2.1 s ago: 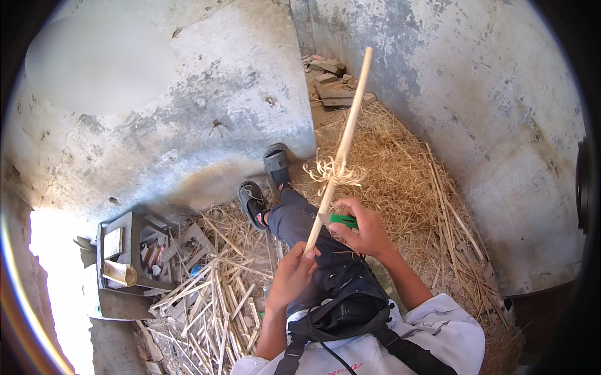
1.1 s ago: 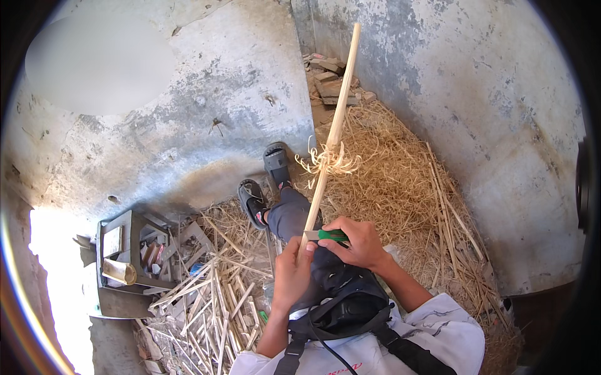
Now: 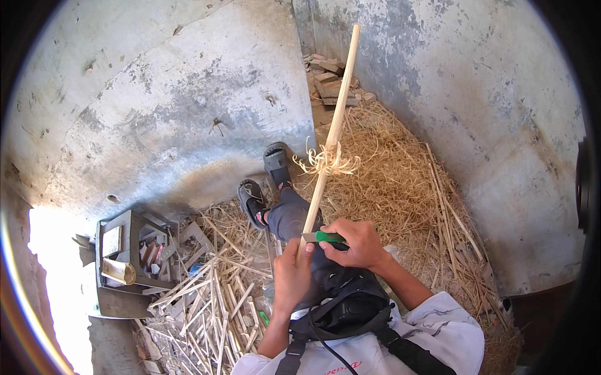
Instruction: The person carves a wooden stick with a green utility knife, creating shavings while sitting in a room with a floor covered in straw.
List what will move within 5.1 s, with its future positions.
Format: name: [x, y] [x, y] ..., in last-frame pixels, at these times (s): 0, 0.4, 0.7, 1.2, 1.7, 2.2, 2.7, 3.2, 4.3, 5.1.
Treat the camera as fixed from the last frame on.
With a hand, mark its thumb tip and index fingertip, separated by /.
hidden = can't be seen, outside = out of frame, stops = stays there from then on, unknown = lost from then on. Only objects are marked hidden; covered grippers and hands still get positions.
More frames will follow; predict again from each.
long wooden stick with curled shavings: [327, 161] [328, 162] [327, 163] [334, 177] [327, 169] [329, 171] [335, 175] [330, 176] [331, 185] [332, 174]
green utility knife: [327, 237] [327, 235] [327, 234] [354, 198] [328, 237] [336, 222] [342, 223] [334, 227] [349, 200] [327, 238]
left hand: [310, 243]/[309, 245] [309, 244]/[308, 250] [309, 245]/[307, 252] [312, 255]/[312, 263] [308, 248]/[312, 262] [309, 251]/[311, 264] [312, 254]/[316, 268] [308, 253]/[311, 266] [309, 259]/[310, 271] [309, 253]/[311, 258]
right hand: [322, 244]/[326, 233] [322, 242]/[327, 231] [323, 241]/[327, 230] [345, 203]/[351, 195] [324, 244]/[328, 232] [330, 228]/[336, 218] [337, 230]/[341, 219] [329, 233]/[334, 225] [341, 205]/[346, 197] [324, 245]/[326, 234]

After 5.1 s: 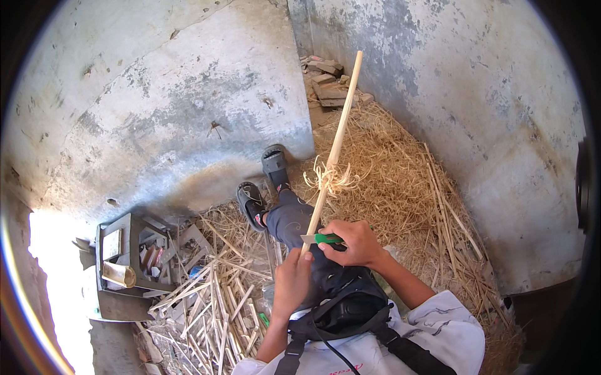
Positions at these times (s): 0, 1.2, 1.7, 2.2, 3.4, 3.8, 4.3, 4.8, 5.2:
long wooden stick with curled shavings: [329, 175] [328, 184] [321, 182] [318, 177] [323, 182] [322, 183] [329, 189] [323, 184] [322, 185]
green utility knife: [325, 239] [342, 204] [337, 222] [325, 234] [326, 230] [327, 225] [348, 207] [330, 235] [329, 227]
left hand: [307, 254]/[309, 259] [308, 259]/[305, 266] [304, 258]/[308, 270] [304, 255]/[306, 267] [307, 258]/[307, 268] [305, 258]/[305, 268] [307, 264]/[310, 276] [306, 259]/[311, 273] [305, 259]/[306, 271]
right hand: [322, 246]/[324, 235] [332, 211]/[336, 201] [330, 228]/[333, 218] [321, 240]/[325, 231] [322, 237]/[327, 229] [322, 231]/[327, 223] [337, 211]/[341, 205] [326, 242]/[328, 233] [326, 231]/[328, 222]

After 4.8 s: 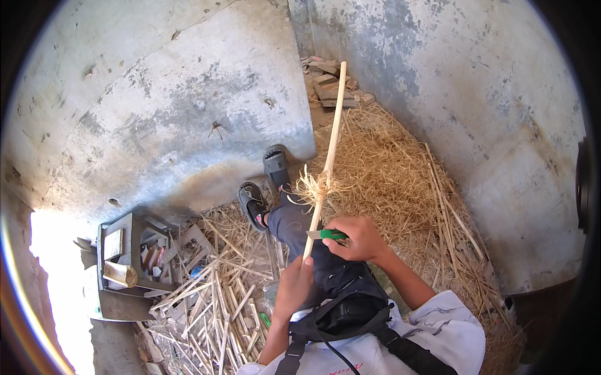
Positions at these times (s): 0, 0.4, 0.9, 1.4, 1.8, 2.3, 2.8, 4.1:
long wooden stick with curled shavings: [324, 184] [324, 184] [333, 189] [336, 181] [335, 179] [337, 174] [331, 170] [329, 178]
green utility knife: [331, 234] [330, 227] [347, 205] [345, 222] [345, 210] [347, 205] [343, 210] [353, 198]
left hand: [307, 259]/[312, 272] [306, 259]/[307, 271] [310, 263]/[311, 276] [310, 254]/[319, 272] [315, 254]/[328, 253] [306, 256]/[320, 255] [307, 251]/[317, 247] [305, 251]/[305, 259]
right hand: [327, 241]/[329, 232] [327, 230]/[329, 221] [341, 212]/[337, 210] [331, 227]/[326, 222] [326, 214]/[324, 212] [328, 209]/[324, 201] [322, 216]/[323, 204] [339, 205]/[343, 196]

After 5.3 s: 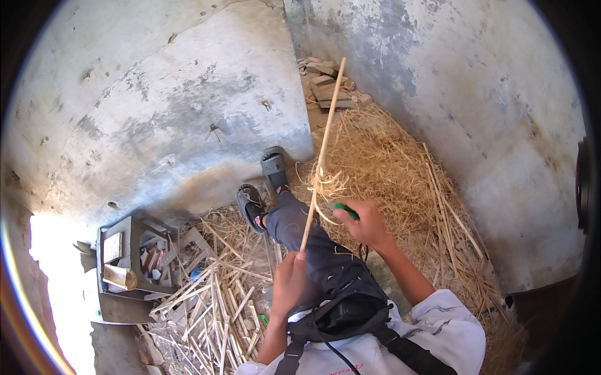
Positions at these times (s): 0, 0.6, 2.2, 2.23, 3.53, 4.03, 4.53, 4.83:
green utility knife: [345, 210] [328, 227] [324, 224] [327, 220] [327, 229] [322, 227] [344, 205] [328, 230]
right hand: [333, 216]/[337, 208] [319, 233]/[324, 222] [318, 227]/[323, 218] [319, 224]/[324, 217] [318, 237]/[324, 226] [314, 234]/[320, 224] [331, 208]/[338, 207] [319, 237]/[323, 227]

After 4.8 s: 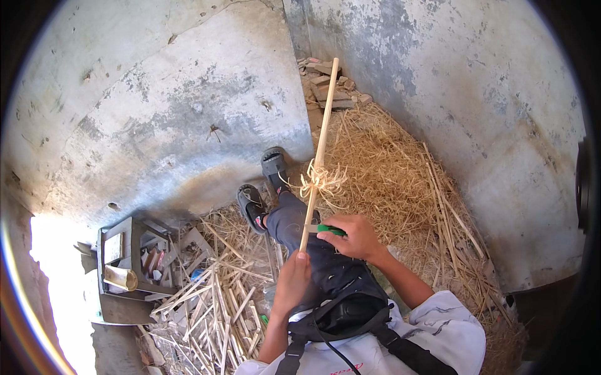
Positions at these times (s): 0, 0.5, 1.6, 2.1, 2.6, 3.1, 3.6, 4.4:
long wooden stick with curled shavings: [316, 175] [320, 183] [316, 183] [319, 186] [315, 185] [328, 179] [332, 164] [350, 152]
green utility knife: [329, 230] [337, 207] [325, 217] [335, 203] [345, 209] [342, 215] [344, 199] [360, 186]
left hand: [300, 253]/[308, 266] [303, 258]/[303, 266] [300, 255]/[300, 265] [304, 258]/[303, 265] [300, 254]/[307, 266] [305, 250]/[321, 261] [296, 247]/[316, 245] [303, 258]/[311, 250]
right hand: [319, 237]/[324, 227] [325, 212]/[332, 206] [315, 223]/[321, 214] [322, 204]/[326, 200] [333, 215]/[334, 211] [325, 220]/[321, 215] [324, 204]/[323, 200] [339, 190]/[339, 186]

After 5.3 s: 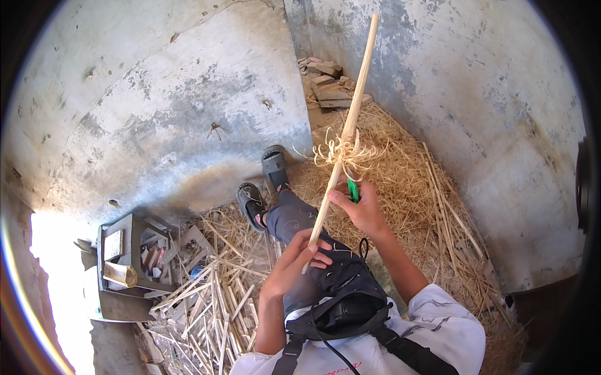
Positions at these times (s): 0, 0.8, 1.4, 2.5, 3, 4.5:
long wooden stick with curled shavings: [344, 150] [333, 145] [316, 140] [327, 150] [327, 152] [331, 159]
green utility knife: [353, 189] [345, 206] [341, 220] [324, 224] [325, 220] [324, 231]
left hand: [315, 243]/[322, 230] [315, 238]/[323, 239] [303, 236]/[310, 234] [303, 239]/[306, 230] [303, 239]/[305, 235] [307, 245]/[310, 242]
right hand: [329, 194]/[331, 183] [321, 211]/[322, 195] [328, 229]/[332, 215] [316, 232]/[320, 218] [317, 228]/[321, 214] [316, 240]/[319, 227]

